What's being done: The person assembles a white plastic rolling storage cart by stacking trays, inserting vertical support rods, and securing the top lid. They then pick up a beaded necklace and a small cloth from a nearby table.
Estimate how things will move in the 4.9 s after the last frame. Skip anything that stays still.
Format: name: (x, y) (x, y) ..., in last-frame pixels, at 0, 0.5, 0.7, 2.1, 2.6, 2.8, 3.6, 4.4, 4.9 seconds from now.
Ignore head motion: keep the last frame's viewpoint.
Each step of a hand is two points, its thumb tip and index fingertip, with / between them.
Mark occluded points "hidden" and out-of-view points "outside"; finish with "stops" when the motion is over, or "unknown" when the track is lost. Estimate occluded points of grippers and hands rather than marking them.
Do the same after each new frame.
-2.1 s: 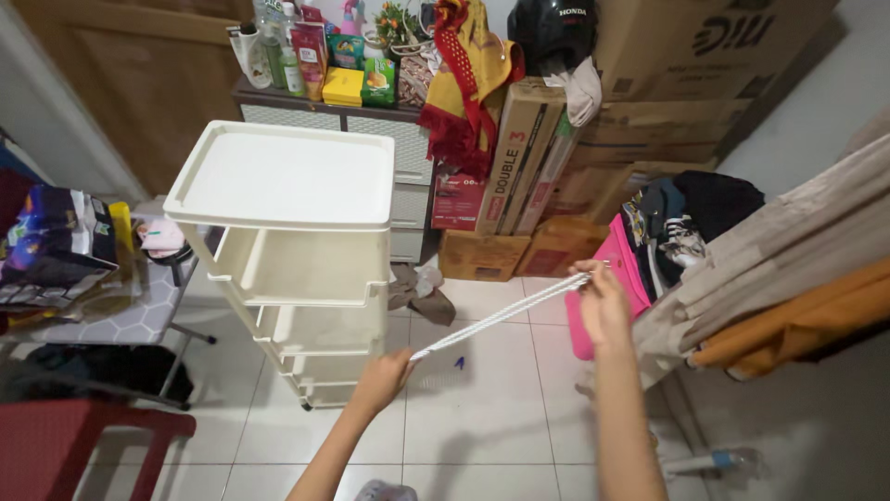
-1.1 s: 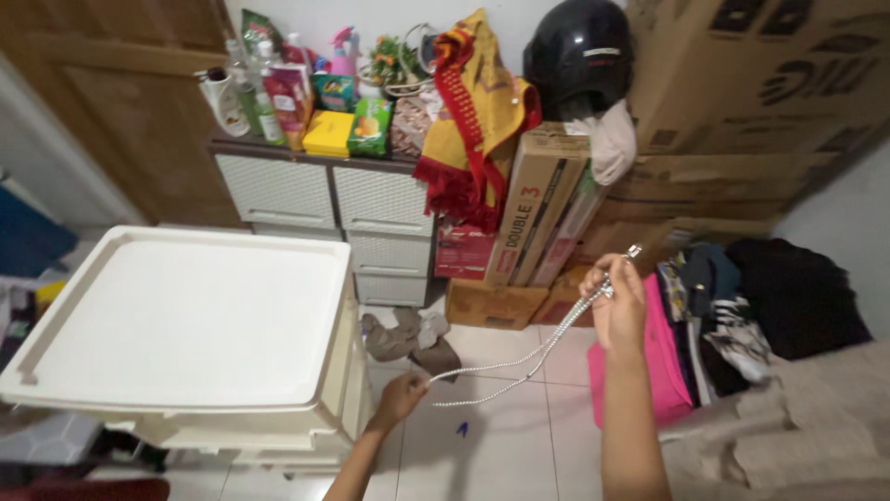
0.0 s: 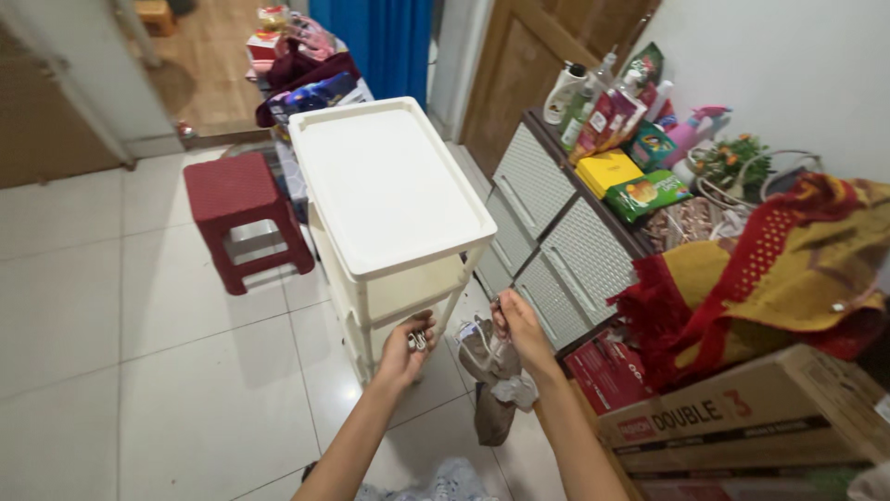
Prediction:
white beaded necklace: (492, 348) (467, 357) (447, 396) (450, 371) (447, 356) (440, 372) (450, 371) (477, 377) (464, 361)
small white plastic hooks: (417, 340) (414, 347) (418, 352) (409, 362) (418, 349) hidden hidden hidden hidden
left hand: (422, 322)/(429, 315) (392, 315)/(430, 310) (393, 312)/(438, 307) (413, 340)/(420, 332) (419, 319)/(430, 323) (408, 304)/(429, 314) (410, 311)/(422, 320) (424, 270)/(417, 254) (436, 317)/(441, 312)
right hand: (505, 294)/(496, 310) (454, 327)/(455, 325) (431, 348)/(434, 340) (440, 309)/(438, 311) (445, 298)/(442, 305) (446, 299)/(443, 305) (439, 303)/(436, 317) (485, 321)/(475, 330) (447, 311)/(441, 311)

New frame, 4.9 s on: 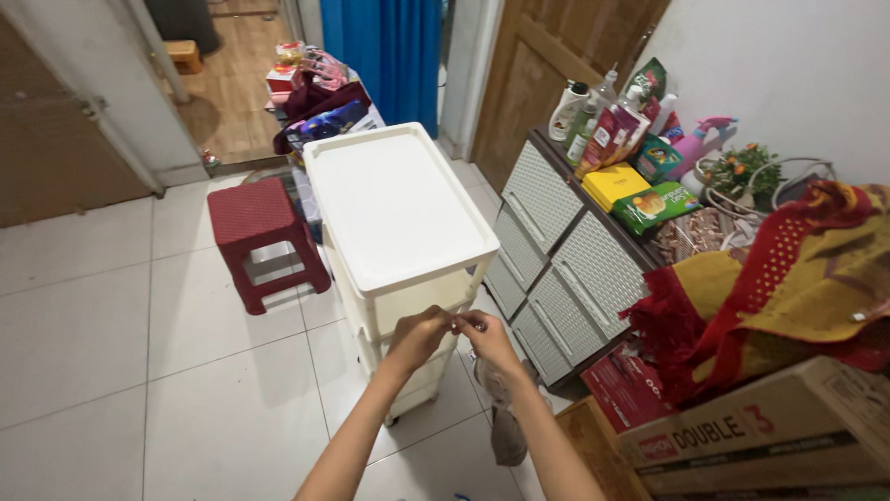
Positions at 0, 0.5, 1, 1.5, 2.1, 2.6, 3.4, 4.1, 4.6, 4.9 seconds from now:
white beaded necklace: (477, 369) (478, 361) (478, 353) (479, 346) (466, 334) (457, 338) (457, 338) hidden hidden hidden
left hand: (449, 325)/(454, 320) (439, 317)/(436, 318) (437, 319)/(456, 300) (476, 356)/(473, 343) (454, 324)/(451, 326) (430, 342)/(439, 342) (419, 353)/(441, 350) (409, 336)/(414, 330) (406, 328)/(419, 322) (411, 333)/(424, 331)
right hand: (460, 319)/(455, 319) (453, 309)/(460, 316) (455, 313)/(460, 317) (494, 308)/(475, 328) (468, 320)/(471, 317) (481, 326)/(483, 324) (431, 374)/(435, 365) (412, 324)/(416, 321) (409, 320)/(416, 316) (412, 327)/(406, 313)

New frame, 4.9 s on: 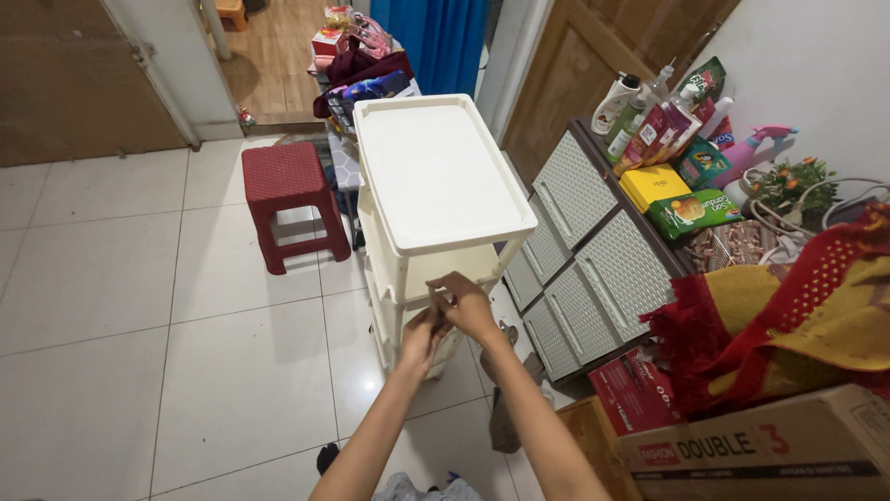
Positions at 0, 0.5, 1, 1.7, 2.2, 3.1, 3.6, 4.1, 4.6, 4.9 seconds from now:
small white plastic hooks: hidden hidden (429, 314) (358, 320) (240, 237) (333, 114) (422, 161) hidden hidden hidden
left hand: (431, 307)/(443, 307) (426, 315)/(437, 319) (418, 312)/(422, 309) (354, 306)/(357, 301) (227, 231)/(236, 230) (356, 140)/(361, 136) (417, 161)/(422, 164) (423, 155)/(431, 151) (426, 166)/(434, 163) (405, 156)/(423, 140)
right hand: (436, 299)/(431, 286) (435, 305)/(428, 294) (440, 309)/(426, 294) (359, 335)/(356, 309) (247, 230)/(248, 227) (314, 90)/(321, 76) (366, 60)/(381, 51) (387, 88)/(406, 93) (382, 80)/(406, 84) (358, 59)/(369, 41)

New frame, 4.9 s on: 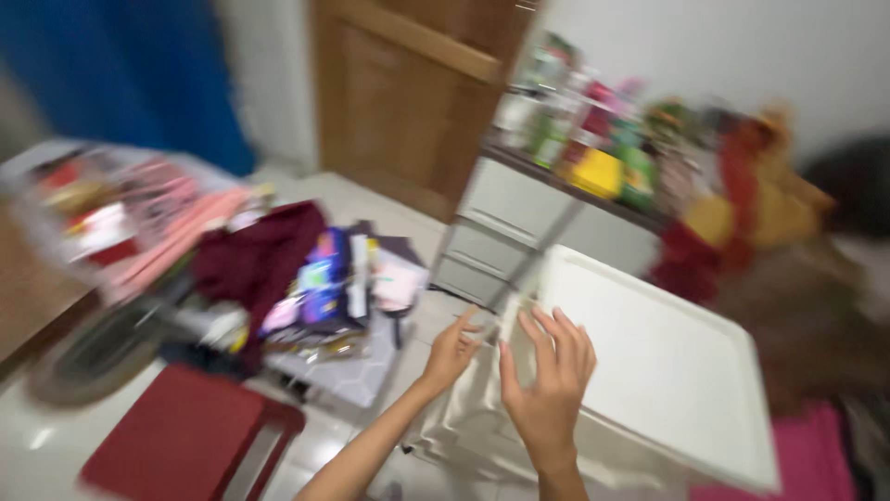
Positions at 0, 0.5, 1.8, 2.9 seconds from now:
pink claw head massager: (156, 198) (156, 198) (294, 150) (833, 500)
left hand: (478, 341)/(474, 307) (188, 270)/(182, 264) (249, 179)/(268, 191) (732, 476)/(715, 461)
right hand: (503, 343)/(523, 315) (235, 293)/(233, 259) (337, 287)/(380, 249) outside

